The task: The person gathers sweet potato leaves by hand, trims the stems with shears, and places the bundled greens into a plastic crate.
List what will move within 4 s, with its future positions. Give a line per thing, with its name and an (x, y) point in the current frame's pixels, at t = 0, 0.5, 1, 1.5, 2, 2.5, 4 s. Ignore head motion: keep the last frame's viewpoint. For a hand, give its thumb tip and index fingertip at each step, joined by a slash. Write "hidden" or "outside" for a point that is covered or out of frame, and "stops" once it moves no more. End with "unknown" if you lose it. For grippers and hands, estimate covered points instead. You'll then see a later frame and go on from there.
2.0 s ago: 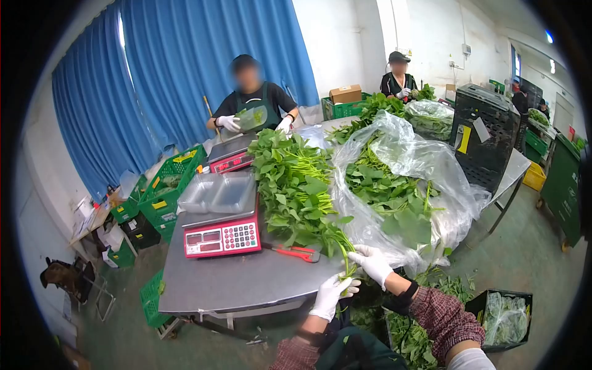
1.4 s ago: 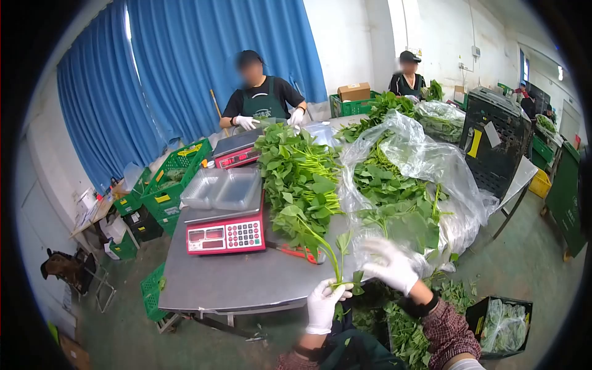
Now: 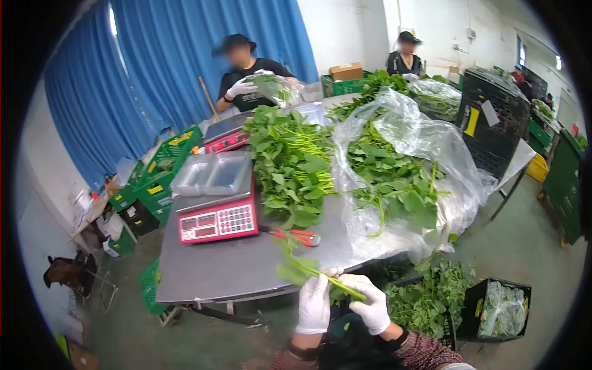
small bunch of sweet potato stems: (310, 270) (302, 260) (288, 242) (311, 256) (294, 267) (283, 265) (259, 263)
left hand: (321, 277)/(332, 271) (300, 270)/(311, 273) (295, 269)/(307, 261) (340, 275)/(349, 272) (340, 281)/(340, 281) (310, 282)/(315, 276) (287, 265)/(297, 261)
right hand: (346, 308)/(346, 285) (383, 307)/(385, 304) (380, 229)/(383, 227) (373, 283)/(362, 271) (365, 299)/(352, 288) (404, 309)/(404, 299) (460, 243)/(463, 243)

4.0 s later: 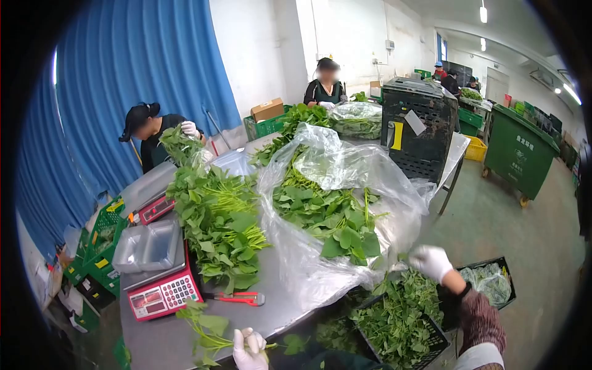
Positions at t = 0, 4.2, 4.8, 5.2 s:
large heap of untrimmed sweet potato greens: (319, 202) hidden (273, 241) (268, 255)

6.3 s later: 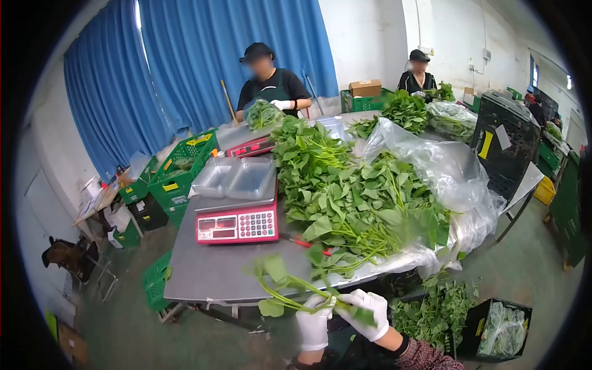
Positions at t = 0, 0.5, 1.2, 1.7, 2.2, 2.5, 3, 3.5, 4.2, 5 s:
small bunch of sweet potato stems: (287, 294) (275, 285) (284, 310) (264, 295) (283, 297) (285, 296) (286, 283) (284, 287) (273, 283) (289, 268)
left hand: (333, 299)/(331, 293) (302, 287)/(308, 282) (319, 298)/(330, 294) (287, 297)/(299, 283) (324, 297)/(329, 292) (326, 297)/(332, 296) (320, 288)/(319, 286) (309, 286)/(314, 288) (305, 283)/(313, 277) (325, 274)/(326, 271)
right hand: (343, 306)/(344, 297) (425, 289)/(416, 291) (353, 296)/(352, 294) (383, 252)/(380, 243) (344, 302)/(346, 296) (339, 305)/(342, 296) (365, 287)/(373, 275) (361, 296)/(367, 294) (413, 191)/(417, 185) (362, 278)/(358, 272)

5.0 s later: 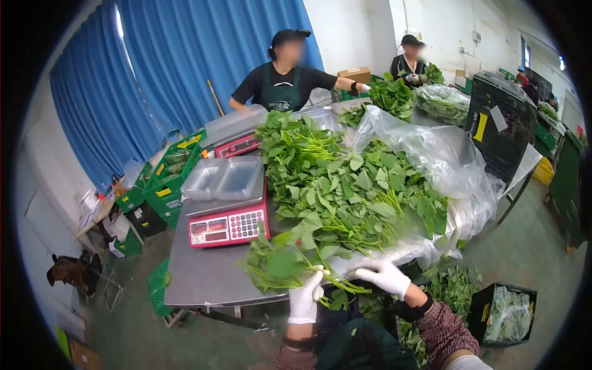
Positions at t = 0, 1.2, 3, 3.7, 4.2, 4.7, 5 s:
small bunch of sweet potato stems: (279, 268) (279, 268) (242, 301) (281, 292) (273, 295) (275, 296) (254, 290)
left hand: (317, 273)/(318, 269) (306, 275)/(310, 271) (268, 290)/(276, 282) (331, 286)/(332, 280) (331, 293)/(327, 290) (328, 295)/(328, 291) (298, 284)/(303, 280)
right hand: (356, 275)/(351, 269) (446, 300)/(448, 292) (407, 251)/(412, 256) (347, 287)/(349, 282) (330, 279)/(333, 276) (338, 283)/(334, 284) (373, 312)/(371, 311)

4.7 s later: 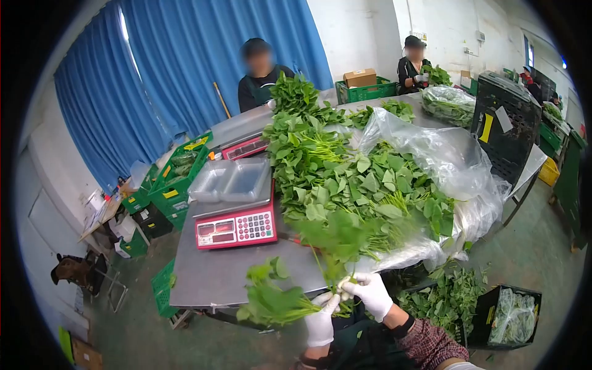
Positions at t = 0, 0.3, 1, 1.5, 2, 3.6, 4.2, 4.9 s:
small bunch of sweet potato stems: (282, 298) (261, 291) (300, 282) (305, 284) (302, 285) (282, 285) (261, 286) (275, 289)
left hand: (335, 296)/(335, 293) (304, 286)/(310, 281) (338, 309)/(349, 311) (348, 305)/(355, 303) (337, 306)/(342, 299) (334, 297)/(334, 294) (310, 291)/(312, 288) (325, 299)/(321, 299)
right hand: (345, 285)/(341, 286) (379, 314)/(377, 313) (348, 302)/(347, 297) (363, 288)/(363, 270) (353, 319)/(355, 316) (343, 300)/(344, 301) (409, 293)/(411, 291) (343, 302)/(348, 300)

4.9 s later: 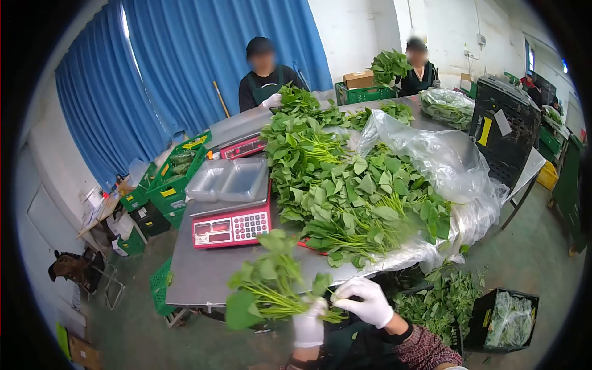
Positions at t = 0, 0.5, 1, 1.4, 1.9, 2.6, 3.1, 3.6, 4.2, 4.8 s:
small bunch of sweet potato stems: (270, 289) (256, 295) (264, 291) (271, 270) (246, 276) (249, 280) (274, 279) stops
left hand: (319, 300)/(315, 300) (298, 294)/(302, 289) (313, 292)/(316, 283) (301, 272)/(300, 273) (276, 283)/(277, 274) (284, 289)/(282, 278) (317, 296)/(311, 287) (310, 294)/(300, 284) (299, 296)/(300, 289) (310, 293)/(304, 288)
right hand: (337, 303)/(342, 301) (358, 244)/(361, 230) (340, 238)/(339, 237) (330, 281)/(319, 269) (338, 257)/(334, 249) (331, 232)/(327, 223) (306, 297)/(313, 279) (321, 283)/(321, 282) (323, 285)/(321, 284) (322, 293)/(322, 287)

